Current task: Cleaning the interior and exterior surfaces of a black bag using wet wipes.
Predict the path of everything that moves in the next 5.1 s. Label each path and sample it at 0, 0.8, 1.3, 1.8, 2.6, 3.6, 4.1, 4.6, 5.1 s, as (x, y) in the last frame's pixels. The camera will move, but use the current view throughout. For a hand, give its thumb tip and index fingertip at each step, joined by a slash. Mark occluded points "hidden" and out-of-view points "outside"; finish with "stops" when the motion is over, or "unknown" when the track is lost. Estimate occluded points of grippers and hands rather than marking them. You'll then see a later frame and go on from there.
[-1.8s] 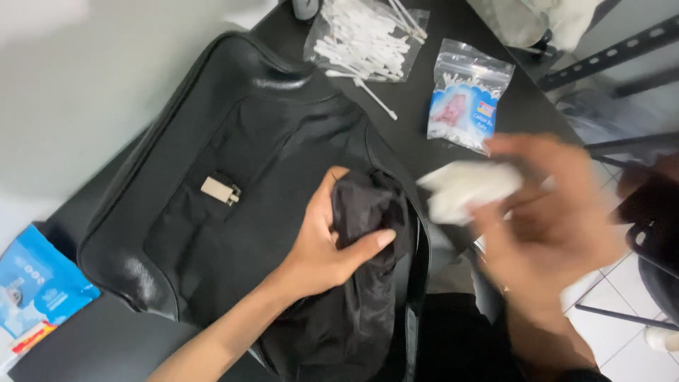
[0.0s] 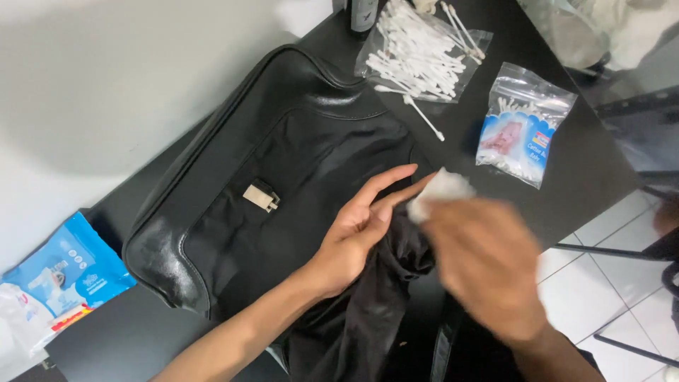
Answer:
black handbag with metal clasp: (297, 212) (287, 217) (284, 220) (281, 251) (278, 240) (246, 231) (259, 221) (252, 219) (244, 237)
white wet wipe: (440, 194) (437, 222) outside (410, 342) (418, 252) (338, 228) (314, 257) (336, 344) (271, 348)
left hand: (391, 208)/(415, 170) (395, 221)/(421, 178) (390, 221)/(416, 183) (395, 240)/(418, 209) (314, 303)/(322, 242) (265, 306)/(286, 292) (256, 268)/(287, 270) (249, 261)/(273, 267) (254, 270)/(271, 276)
right hand: (429, 238)/(433, 231) (450, 217)/(445, 215) (443, 374)/outside unknown

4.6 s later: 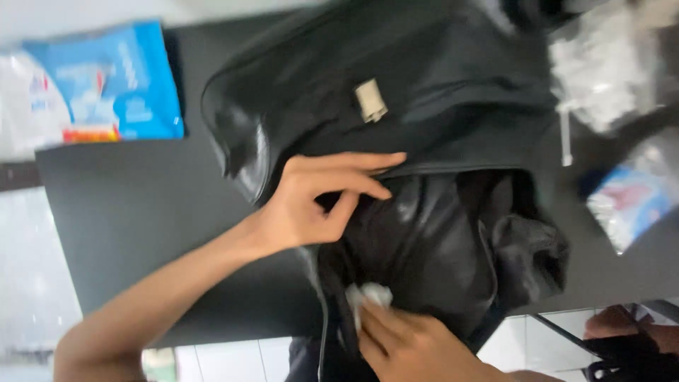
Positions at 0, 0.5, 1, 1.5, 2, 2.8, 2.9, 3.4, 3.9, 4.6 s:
black handbag with metal clasp: (387, 138) (367, 152) (363, 164) (381, 161) (381, 151) (382, 147) stops
white wet wipe: (368, 300) (345, 278) (318, 272) (402, 336) (558, 240) (367, 142) (423, 123) (347, 140) (347, 180) (365, 210)
left hand: (354, 180)/(385, 199) (352, 191)/(377, 207) (353, 188)/(373, 205) (362, 201)/(383, 220) (388, 223)/(403, 220) (343, 165)/(364, 183) (344, 152)/(377, 177) (313, 127)/(390, 133) (340, 141)/(366, 172) (339, 139)/(377, 162)
right hand: (366, 341)/(355, 321) (369, 274)/(372, 249) (310, 350)/(314, 323) (441, 363)/(416, 333) (541, 293)/(588, 269) (306, 280)/(349, 162) (320, 253)/(406, 145) (298, 296)/(331, 167) (303, 310)/(327, 209) (397, 207)/(367, 198)

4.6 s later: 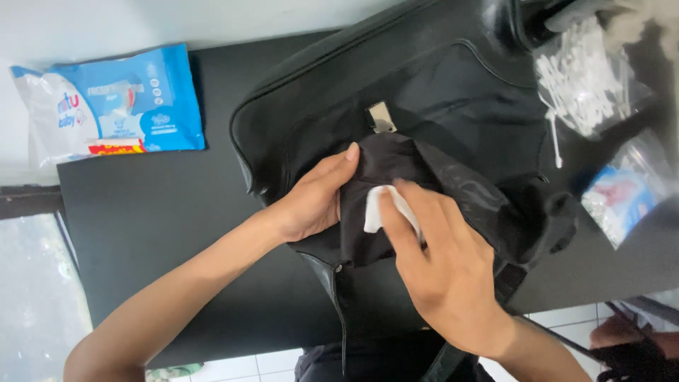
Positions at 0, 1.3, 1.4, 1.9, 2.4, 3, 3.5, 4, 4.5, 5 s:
white wet wipe: (384, 209) (336, 246) (348, 222) (340, 194) (357, 192) (392, 170) (411, 169) (365, 185) (368, 203) (384, 200)
left hand: (354, 149)/(387, 170) (349, 145)/(383, 161) (345, 141)/(402, 160) (331, 133)/(409, 156) (372, 209)/(391, 195) (374, 216)/(391, 211) (365, 198)/(399, 189) (368, 209)/(372, 218) (359, 221)/(354, 222) (368, 217)/(350, 225)
right hand: (412, 206)/(385, 199) (347, 273)/(340, 247) (358, 242)/(354, 222) (351, 216)/(344, 211) (375, 203)/(358, 188) (415, 166)/(395, 169) (443, 162)/(408, 166) (352, 218)/(354, 187) (379, 188)/(361, 187) (396, 183)/(379, 192)

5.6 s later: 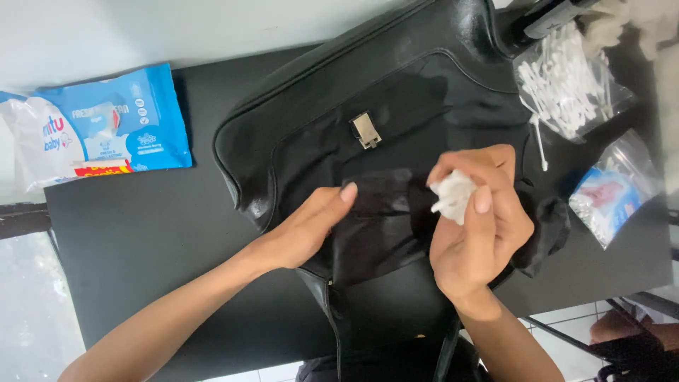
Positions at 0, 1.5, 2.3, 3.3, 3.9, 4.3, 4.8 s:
white wet wipe: (454, 196) (352, 190) (343, 210) (343, 203) (349, 207) (408, 198) (496, 184)
left hand: (354, 187)/(326, 218) (371, 222)/(347, 235) (354, 226)/(352, 233) (359, 225)/(357, 229) (363, 222)/(357, 228) (376, 217)/(396, 191) (325, 162)/(356, 178)
right hand: (477, 189)/(442, 165) (355, 192)/(353, 193) (350, 205)/(344, 210) (356, 201)/(345, 206) (361, 204)/(348, 210) outside (460, 226)/(434, 192)

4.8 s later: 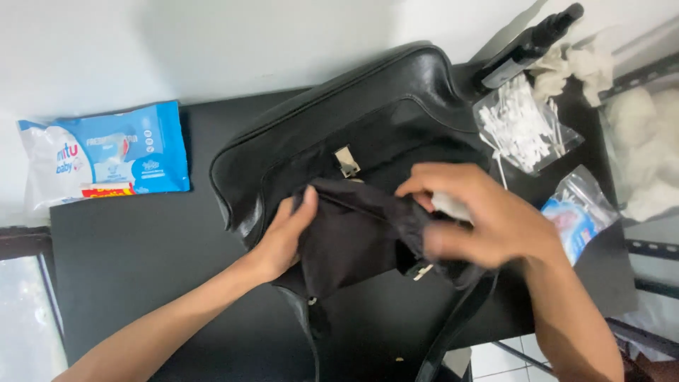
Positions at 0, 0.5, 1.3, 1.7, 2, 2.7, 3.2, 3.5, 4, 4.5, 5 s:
black handbag with metal clasp: (359, 189) (377, 183) (373, 180) (366, 181) (363, 179) (363, 177) (358, 177) (358, 178) (361, 179) (360, 178) (356, 175)
white wet wipe: (451, 207) (585, 137) (473, 229) (423, 204) (411, 183) (349, 210) (370, 191) (386, 189) (509, 139) (592, 106) (354, 176)
left hand: (312, 188)/(340, 203) (322, 187)/(348, 173) (353, 216)/(349, 180) (333, 187)/(349, 172) (318, 180)/(345, 167) (334, 187)/(355, 170) (330, 188)/(352, 160) (325, 186)/(355, 171) (317, 179)/(344, 169) (319, 179)/(342, 167) (350, 218)/(345, 164)
right hand: (419, 241)/(403, 214) (527, 136)/(606, 59) (479, 218)/(457, 222) (445, 198)/(453, 212) (415, 216)/(408, 197) (366, 219)/(355, 217) (378, 196)/(376, 200) (390, 185)/(395, 189) (510, 135)/(508, 145) (607, 131)/(625, 99) (356, 264)/(355, 193)

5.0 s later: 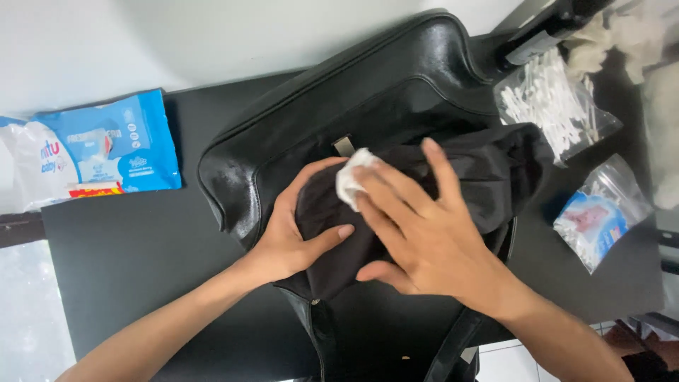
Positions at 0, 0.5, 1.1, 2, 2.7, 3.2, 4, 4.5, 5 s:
black handbag with metal clasp: (359, 175) (358, 176) (355, 177) (352, 178) (358, 179) (373, 183) (364, 179) stops
white wet wipe: (355, 178) (336, 205) (350, 170) (346, 191) (419, 162) (454, 168) (528, 180) (453, 185) (465, 175)
left hand: (352, 225)/(346, 162) (349, 229)/(349, 167) (332, 212)/(353, 171) (349, 219)/(350, 163) (310, 214)/(345, 186) (255, 149)/(375, 174) (410, 196)/(449, 140) (395, 192)/(454, 152) (394, 184)/(444, 151)
right hand: (357, 282)/(357, 195) (339, 309)/(328, 208) (354, 271)/(352, 189) (353, 281)/(336, 199) (425, 161)/(428, 170) (520, 130)/(483, 142) (547, 167)/(532, 134) (464, 189)/(460, 200) (462, 168)/(464, 189)

